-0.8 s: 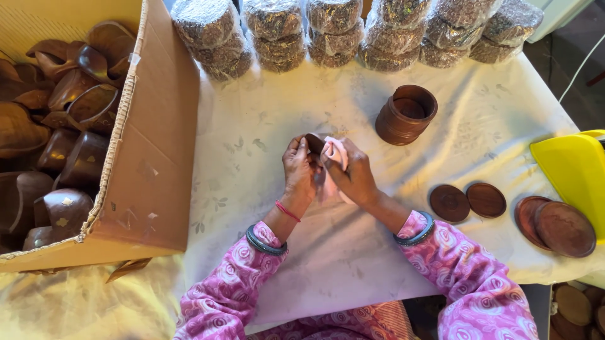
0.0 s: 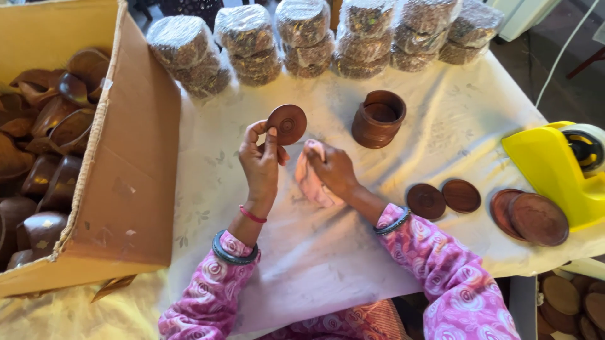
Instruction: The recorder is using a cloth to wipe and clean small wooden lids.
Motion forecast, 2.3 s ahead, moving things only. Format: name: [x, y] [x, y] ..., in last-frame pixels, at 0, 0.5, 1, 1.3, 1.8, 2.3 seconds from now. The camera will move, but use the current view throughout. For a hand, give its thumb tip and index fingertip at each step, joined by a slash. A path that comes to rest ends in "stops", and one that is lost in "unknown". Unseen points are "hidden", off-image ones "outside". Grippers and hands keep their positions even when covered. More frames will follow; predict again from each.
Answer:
small round wooden lid: [286, 125] [382, 92] [384, 105] stops
small dark round wooden lid: [425, 201] [425, 201] [425, 201] [425, 201] [351, 168] [271, 133]
pink cloth: [311, 174] [307, 151] [312, 155] [309, 170] [307, 171] [300, 183]
left hand: [274, 128]/[274, 128] [374, 80]/[373, 71] [391, 97]/[391, 92] [448, 197]/[459, 170] [429, 199]/[432, 186] [251, 120]/[267, 114]
right hand: [307, 149]/[308, 143] [306, 164]/[307, 153] [306, 156]/[311, 151] [304, 156]/[310, 150] [302, 154]/[307, 147] [296, 187]/[290, 158]

